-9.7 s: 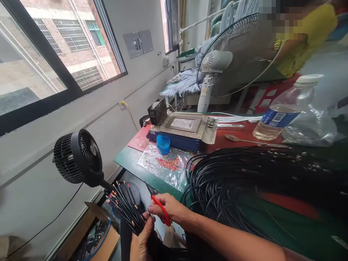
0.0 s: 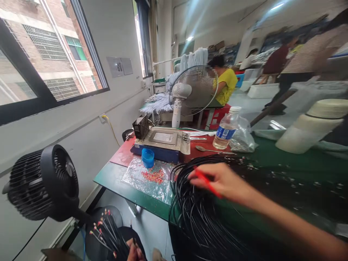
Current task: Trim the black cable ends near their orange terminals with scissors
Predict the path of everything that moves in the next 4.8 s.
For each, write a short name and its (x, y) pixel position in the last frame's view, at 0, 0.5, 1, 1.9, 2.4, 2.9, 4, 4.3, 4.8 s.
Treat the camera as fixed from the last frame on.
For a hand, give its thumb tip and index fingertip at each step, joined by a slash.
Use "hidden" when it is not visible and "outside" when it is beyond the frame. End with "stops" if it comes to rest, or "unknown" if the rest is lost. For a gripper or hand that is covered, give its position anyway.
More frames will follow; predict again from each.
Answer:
red-handled scissors: (204, 180) (156, 224) (155, 228) (156, 246) (156, 226) stops
bundle of black cables with orange tips: hidden hidden (125, 231) (113, 239) (116, 236) (121, 233) stops
right hand: (191, 181)/(193, 183) (144, 234)/(148, 240) (149, 241)/(152, 240) (149, 257)/(163, 249) (145, 234)/(158, 240) (151, 239)/(161, 243) (150, 241)/(161, 251) (148, 235)/(160, 245) (150, 238)/(160, 244)

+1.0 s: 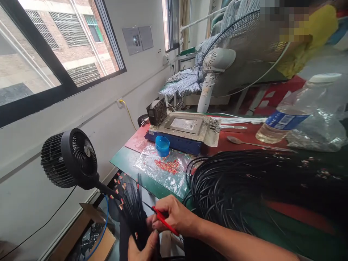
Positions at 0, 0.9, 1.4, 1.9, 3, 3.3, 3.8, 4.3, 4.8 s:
red-handled scissors: (161, 217) (161, 232) (163, 216) (163, 219) stops
bundle of black cables with orange tips: (132, 212) (121, 216) (124, 214) (129, 212) (127, 213) (127, 213) (128, 213) stops
single black cable: (152, 226) (147, 230) (148, 229) (152, 229) (152, 234) (152, 233) (151, 232) (155, 235) (153, 235)
left hand: (156, 228)/(152, 222) (142, 223)/(145, 227) (144, 223)/(149, 226) (152, 228)/(153, 229) (150, 231)/(155, 241) (151, 230)/(155, 239) (150, 227)/(155, 236) (153, 232)/(161, 245) (153, 231)/(157, 240)
right hand: (152, 228)/(156, 227) (152, 240)/(168, 237) (149, 220)/(163, 229) (153, 229)/(165, 234) (152, 231)/(163, 241) (151, 224)/(163, 234) (152, 228)/(164, 234) stops

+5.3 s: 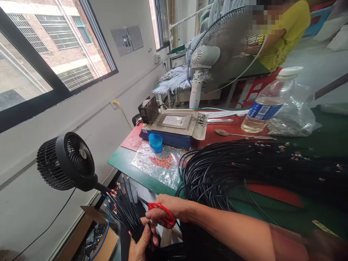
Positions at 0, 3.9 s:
red-handled scissors: (158, 210) (177, 107)
single black cable: (149, 225) (186, 128)
right hand: (145, 216)/(157, 225) (173, 106)/(177, 108)

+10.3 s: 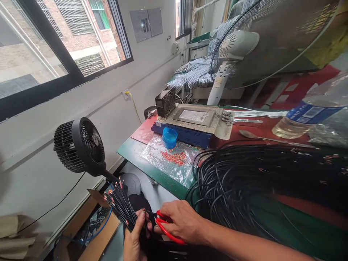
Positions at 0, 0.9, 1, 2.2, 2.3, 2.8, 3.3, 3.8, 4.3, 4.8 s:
red-handled scissors: (164, 225) (167, 207) stops
bundle of black cables with orange tips: (122, 207) (132, 203) (132, 202) (133, 200) (133, 200) (133, 199) (132, 202) (132, 201) (135, 199) (132, 201)
single black cable: (148, 217) (159, 220) (159, 219) (158, 218) (158, 218) (157, 217) (156, 219) (158, 219) (159, 220) (156, 217)
left hand: (144, 211)/(145, 211) (156, 218)/(157, 215) (156, 217)/(159, 217) (157, 216)/(159, 220) (157, 216)/(159, 221) (156, 215)/(159, 221) (154, 214)/(157, 220) (156, 214)/(159, 219) (158, 218)/(162, 227) (156, 214)/(160, 219)
right hand: (156, 227)/(167, 227) (156, 210)/(168, 222) (157, 212)/(167, 225) (156, 208)/(165, 224) (155, 207)/(165, 224) (156, 208)/(165, 223) (157, 216)/(167, 226) (156, 206)/(164, 223) (157, 211)/(168, 224) (157, 210)/(164, 221)

